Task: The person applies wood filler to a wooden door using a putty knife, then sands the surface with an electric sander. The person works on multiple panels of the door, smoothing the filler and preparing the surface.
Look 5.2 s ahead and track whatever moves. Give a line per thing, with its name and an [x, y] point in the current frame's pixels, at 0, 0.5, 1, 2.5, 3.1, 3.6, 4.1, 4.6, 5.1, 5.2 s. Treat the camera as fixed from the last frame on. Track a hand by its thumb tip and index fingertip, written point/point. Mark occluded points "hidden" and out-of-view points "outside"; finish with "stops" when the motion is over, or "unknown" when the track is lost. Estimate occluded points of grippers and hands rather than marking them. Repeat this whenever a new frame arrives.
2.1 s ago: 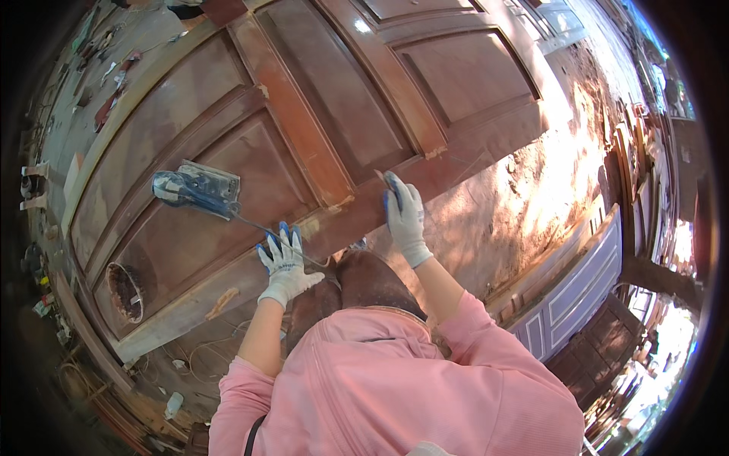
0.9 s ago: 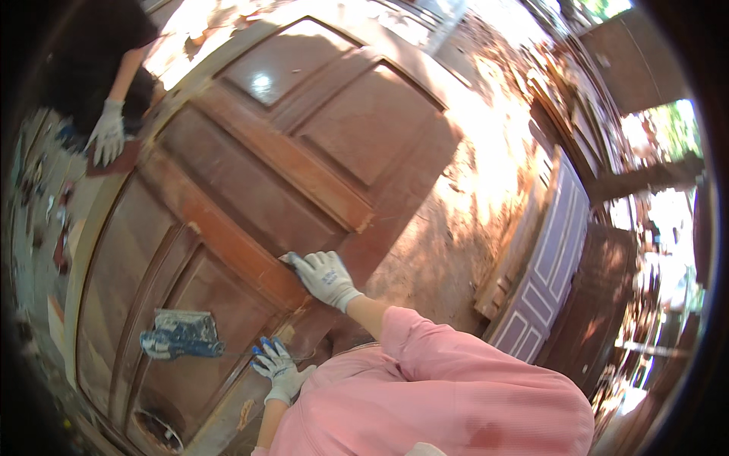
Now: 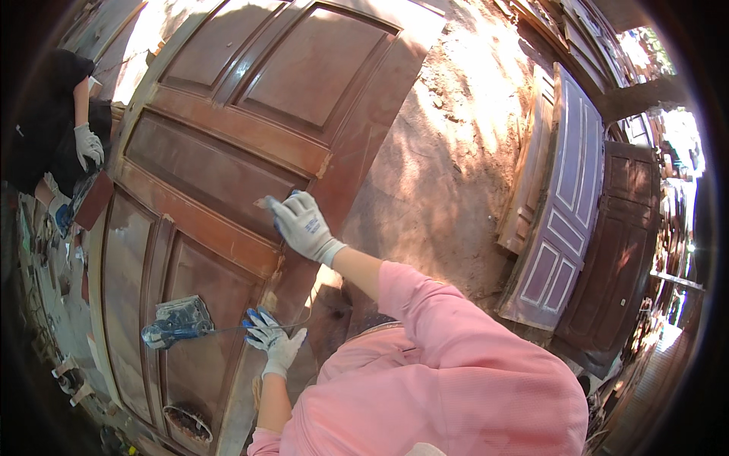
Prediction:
round tub of brown wood filler: [188, 424] [188, 424] [188, 424] [193, 415] [227, 439] [232, 434] [216, 441] [210, 445] [211, 433] [213, 430]
small narrow putty knife: [262, 203] [363, 137] [357, 152] [238, 386] [238, 415] [237, 395] [220, 400] [211, 398] [214, 391] [212, 388]
left hand: [306, 332]/[255, 310] [304, 333]/[253, 311] [303, 331]/[253, 311] [214, 405]/[208, 395] [280, 428]/[265, 421] [286, 422]/[269, 417] [270, 428]/[255, 420] [262, 433]/[237, 416] [261, 423]/[244, 406] [259, 422]/[242, 402]
right hand: [279, 219]/[267, 202] [375, 149]/[363, 127] [374, 169]/[357, 149] [245, 391]/[237, 381] [244, 415]/[236, 408] [240, 397]/[236, 389] [221, 401]/[223, 394] [213, 403]/[214, 394] [216, 392]/[215, 384] [214, 390]/[213, 380]

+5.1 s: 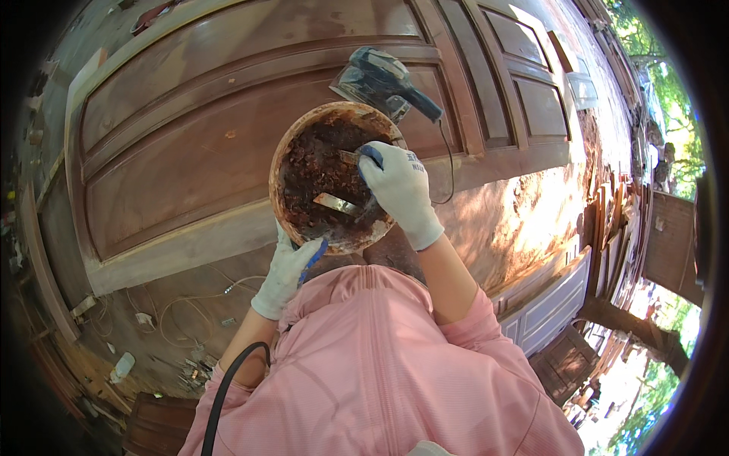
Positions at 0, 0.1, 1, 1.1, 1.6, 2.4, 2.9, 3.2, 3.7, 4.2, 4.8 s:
round tub of brown wood filler: [337, 178] [346, 178] [354, 174] [354, 178] [386, 187] [371, 193] stops
small narrow putty knife: [351, 157] [356, 153] [433, 166] [466, 175] [524, 181] [530, 164] [525, 167] [524, 167] [519, 171] [520, 169] [525, 168]
left hand: [319, 245]/[310, 212] [324, 240]/[310, 206] [323, 226]/[317, 203] [326, 229]/[324, 210] [394, 234]/[390, 214] [384, 235]/[378, 214] stops
right hand: [363, 159]/[363, 154] [367, 155]/[368, 149] [445, 185]/[435, 169] [477, 190]/[469, 176] [529, 190]/[527, 182] [530, 174]/[530, 166] [527, 176]/[528, 167] stops

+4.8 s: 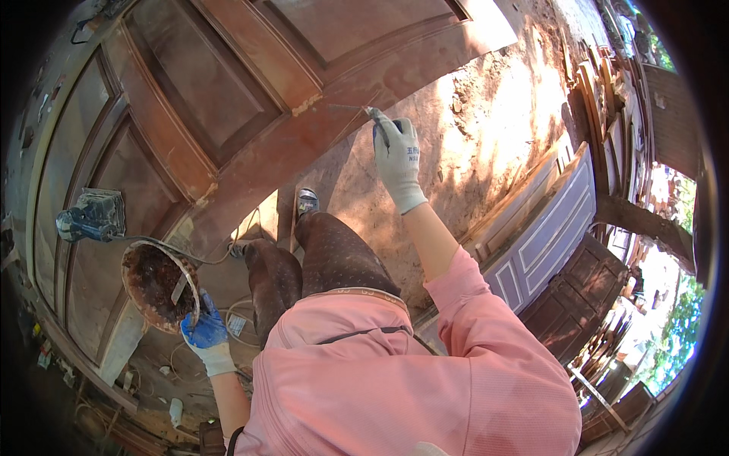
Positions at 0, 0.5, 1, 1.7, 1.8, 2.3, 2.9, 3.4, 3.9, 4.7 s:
round tub of brown wood filler: [161, 286] [161, 286] [161, 286] [161, 286] [161, 285] [162, 285] [162, 286] [162, 286] [181, 307] [216, 181]
small narrow putty knife: [370, 112] [357, 128] [359, 123] [371, 114] [359, 126] [375, 106] [350, 107] [339, 113] [332, 113] [351, 115]
left hand: [187, 316]/[183, 291] [188, 317]/[183, 291] [189, 316]/[185, 291] [190, 316]/[184, 290] [190, 316]/[184, 289] [190, 316]/[185, 290] [190, 317]/[185, 291] [191, 318]/[186, 291] [209, 351]/[204, 324] [222, 238]/[230, 218]
right hand: [377, 133]/[373, 112] [365, 147]/[358, 128] [366, 143]/[362, 123] [371, 139]/[369, 118] [366, 146]/[363, 127] [379, 123]/[377, 108] [358, 124]/[354, 107] [348, 129]/[345, 112] [342, 128]/[339, 111] [363, 131]/[358, 115]

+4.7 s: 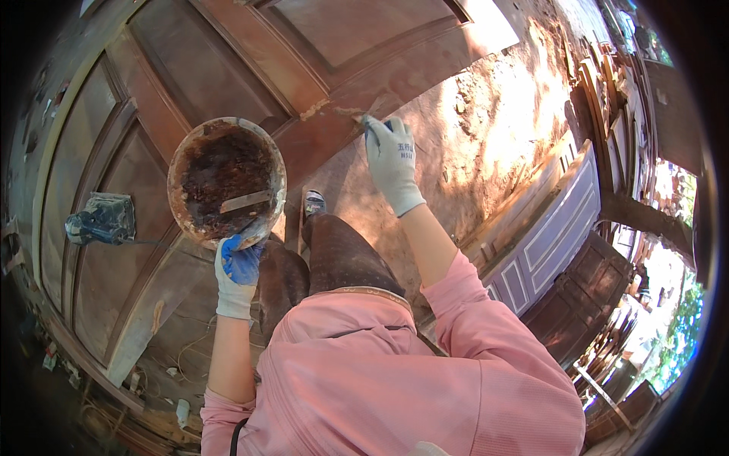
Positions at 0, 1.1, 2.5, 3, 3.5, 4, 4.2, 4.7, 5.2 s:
round tub of brown wood filler: [227, 184] [228, 182] [247, 170] [250, 169] [241, 173] stops
small narrow putty knife: [359, 119] [346, 104] [229, 149] [230, 160] [232, 157] [226, 163] [227, 164] [229, 167] [382, 109]
left hand: [232, 240]/[241, 220] [232, 238]/[238, 227] [267, 240]/[260, 220] [256, 234]/[258, 217] [245, 228]/[254, 222] [244, 227]/[255, 220] [245, 227]/[255, 219] [246, 225]/[253, 216] [242, 227]/[245, 218]
right hand: [370, 134]/[365, 118] [357, 120]/[351, 107] [232, 147]/[236, 143] [234, 152]/[236, 148] [238, 151]/[241, 149] [234, 153]/[234, 150] [237, 155]/[239, 149] [232, 157]/[229, 144] [390, 114]/[386, 105]

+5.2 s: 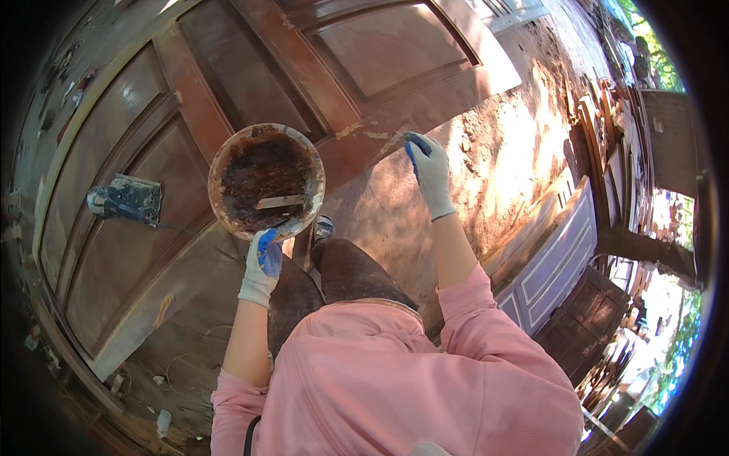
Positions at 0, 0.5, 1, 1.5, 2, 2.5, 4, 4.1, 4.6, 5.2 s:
round tub of brown wood filler: [267, 182] [259, 185] [258, 185] [256, 186] [258, 185] [258, 184] [245, 189] stops
small narrow putty knife: [401, 137] [388, 144] [394, 145] [380, 146] [370, 167] [373, 164] [370, 137] [366, 134] [365, 136] [385, 138]
left hand: [264, 233]/[267, 225] [259, 236]/[263, 223] [257, 236]/[262, 222] [256, 235]/[260, 221] [256, 235]/[261, 223] [258, 233]/[262, 225] [250, 238]/[253, 218] stops
right hand: [408, 142]/[405, 134] [395, 153]/[394, 145] [402, 156]/[401, 146] [387, 158]/[385, 149] [378, 182]/[376, 168] [378, 179]/[376, 165] [378, 152]/[377, 139] [372, 149]/[370, 137] [373, 150]/[371, 138] [390, 154]/[388, 142]

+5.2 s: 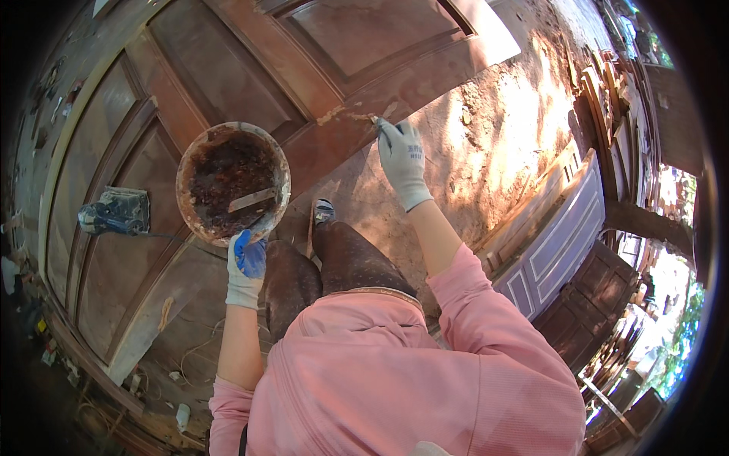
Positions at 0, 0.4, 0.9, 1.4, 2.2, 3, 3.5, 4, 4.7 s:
small narrow putty knife: [375, 120] [385, 124] [386, 125] [390, 127] [362, 106] [374, 101] [372, 108] [356, 107] [320, 143]
right hand: [381, 136]/[378, 123] [391, 139]/[389, 125] [396, 138]/[393, 126] [399, 137]/[397, 126] [370, 119]/[366, 107] [378, 117]/[375, 103] [381, 120]/[377, 106] [363, 123]/[360, 110] [333, 159]/[325, 142]

